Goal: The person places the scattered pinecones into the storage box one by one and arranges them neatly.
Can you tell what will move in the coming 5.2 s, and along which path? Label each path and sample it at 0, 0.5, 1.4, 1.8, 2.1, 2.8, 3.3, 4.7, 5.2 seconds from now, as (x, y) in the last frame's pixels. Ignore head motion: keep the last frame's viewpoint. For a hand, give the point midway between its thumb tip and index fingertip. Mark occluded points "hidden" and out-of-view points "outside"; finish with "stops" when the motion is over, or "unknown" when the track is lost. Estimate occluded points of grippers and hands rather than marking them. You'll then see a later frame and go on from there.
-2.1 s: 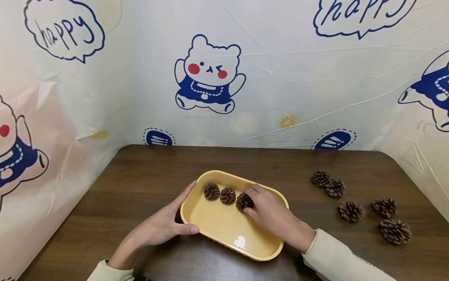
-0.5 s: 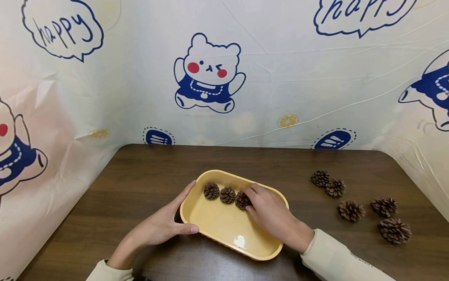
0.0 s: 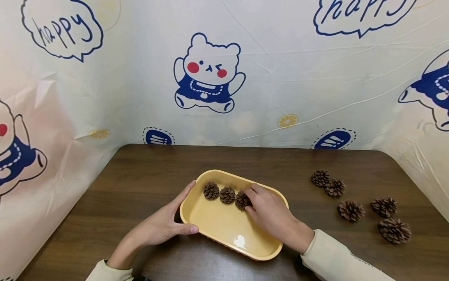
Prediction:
right hand: (239, 201) (239, 200) (247, 199) (260, 195) (274, 193) (314, 194) (332, 199) (342, 205) (342, 207)

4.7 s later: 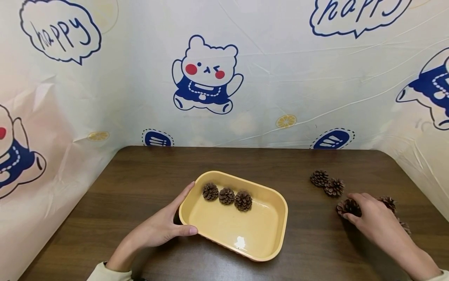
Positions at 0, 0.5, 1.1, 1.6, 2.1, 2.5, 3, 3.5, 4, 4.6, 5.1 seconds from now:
brown pinecone: (349, 209) (347, 210) (342, 208) (331, 204) (321, 203) (312, 202) (297, 200) (283, 201) (272, 203) (263, 206) (261, 208)
right hand: (341, 205) (341, 207) (333, 207) (320, 203) (310, 202) (302, 202) (287, 200) (273, 201) (262, 204) (254, 206) (252, 210)

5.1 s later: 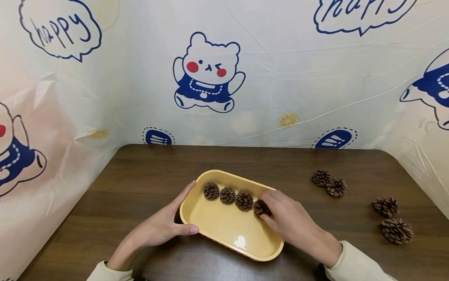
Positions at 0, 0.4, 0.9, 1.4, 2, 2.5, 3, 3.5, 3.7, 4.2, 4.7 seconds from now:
right hand: (254, 209) (253, 209) (255, 209) (256, 208) (257, 207) (256, 207) (258, 206) (262, 203) (263, 203) (265, 204) (269, 204)

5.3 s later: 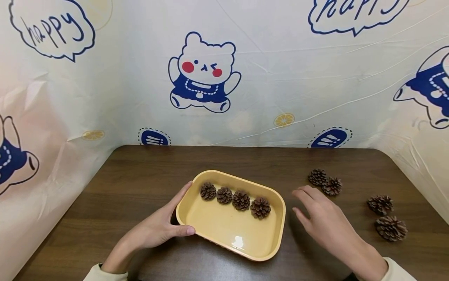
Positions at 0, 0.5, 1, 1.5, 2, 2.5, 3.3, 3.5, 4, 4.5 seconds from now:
right hand: (287, 201) (312, 206) (340, 211) (363, 216) (374, 219) (380, 223) (390, 227) (391, 228) (388, 226) (380, 222)

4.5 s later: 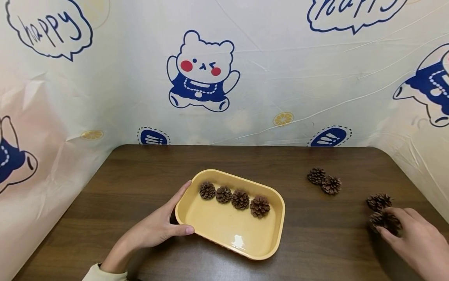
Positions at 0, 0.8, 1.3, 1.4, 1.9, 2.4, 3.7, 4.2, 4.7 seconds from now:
large brown pinecone: (385, 223) (357, 210) (340, 201) (336, 198) (317, 191) (286, 185) (226, 189) (211, 190) (203, 194)
right hand: (379, 221) (347, 210) (330, 201) (326, 199) (308, 191) (278, 184) (219, 187) (201, 189) (194, 194)

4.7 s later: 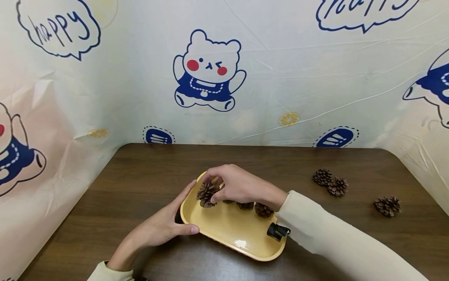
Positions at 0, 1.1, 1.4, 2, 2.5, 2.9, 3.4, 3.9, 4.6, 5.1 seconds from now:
large brown pinecone: (208, 194) (205, 205) (205, 207) stops
right hand: (199, 193) (196, 207) (195, 210) (196, 207) (194, 206) (193, 205) (192, 204) (193, 201) (200, 191) (215, 186)

